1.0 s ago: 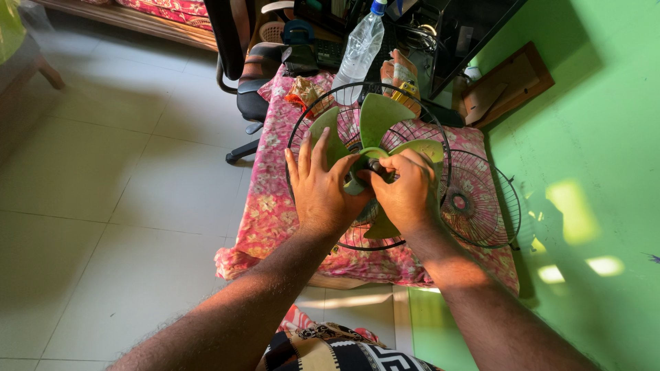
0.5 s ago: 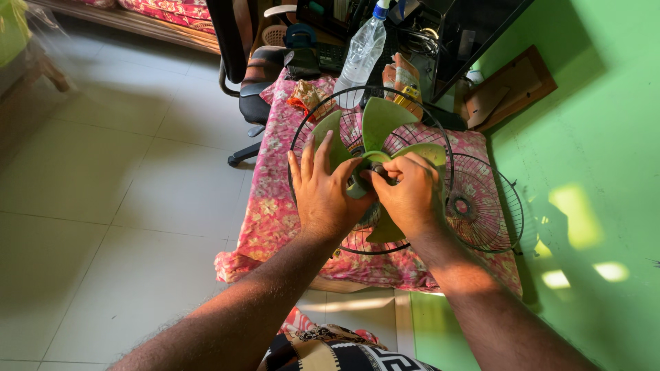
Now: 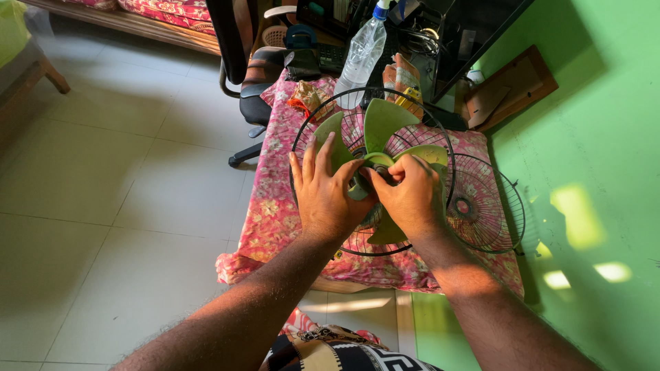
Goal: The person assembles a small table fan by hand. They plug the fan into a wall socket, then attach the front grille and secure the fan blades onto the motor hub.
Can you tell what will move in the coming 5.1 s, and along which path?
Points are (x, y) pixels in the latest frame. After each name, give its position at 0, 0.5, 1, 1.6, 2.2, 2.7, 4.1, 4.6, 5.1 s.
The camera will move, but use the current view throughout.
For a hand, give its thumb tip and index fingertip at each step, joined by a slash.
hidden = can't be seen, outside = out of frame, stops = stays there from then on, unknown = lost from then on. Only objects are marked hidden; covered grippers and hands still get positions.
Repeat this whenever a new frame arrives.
small dark hub nut: (381, 171) (380, 172) (380, 172) (385, 179) (387, 181) (386, 181) (391, 182) (392, 180) (391, 175)
left hand: (370, 188)/(360, 160) (368, 190)/(360, 161) (371, 191)/(360, 161) (369, 201)/(366, 167) (369, 195)/(366, 171) (372, 195)/(367, 171) (374, 199)/(369, 172) stops
right hand: (370, 172)/(391, 169) (370, 175)/(389, 163) (372, 180)/(390, 159) (381, 190)/(384, 167) (381, 188)/(395, 177) (383, 191)/(397, 173) (386, 188)/(403, 180) (385, 188)/(402, 177) (387, 185)/(395, 169)

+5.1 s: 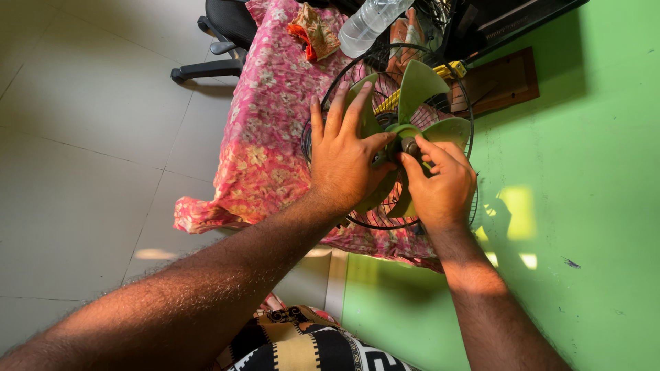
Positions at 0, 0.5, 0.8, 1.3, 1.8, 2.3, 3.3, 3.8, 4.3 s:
small dark hub nut: (410, 146) (417, 149) (419, 144) (420, 140) (417, 140) (424, 141) (418, 139) (417, 137) (414, 136)
green plastic fan blade rotor: (406, 142) (413, 143) (416, 140) (418, 136) (419, 137) (419, 136) (414, 135) stops
right hand: (404, 157)/(417, 141) (410, 159)/(422, 139) (411, 151)/(433, 137) (407, 140)/(436, 142) (405, 143)/(433, 140) (413, 149)/(437, 129) (409, 148)/(424, 130) (410, 144)/(423, 129) (403, 137)/(423, 131)

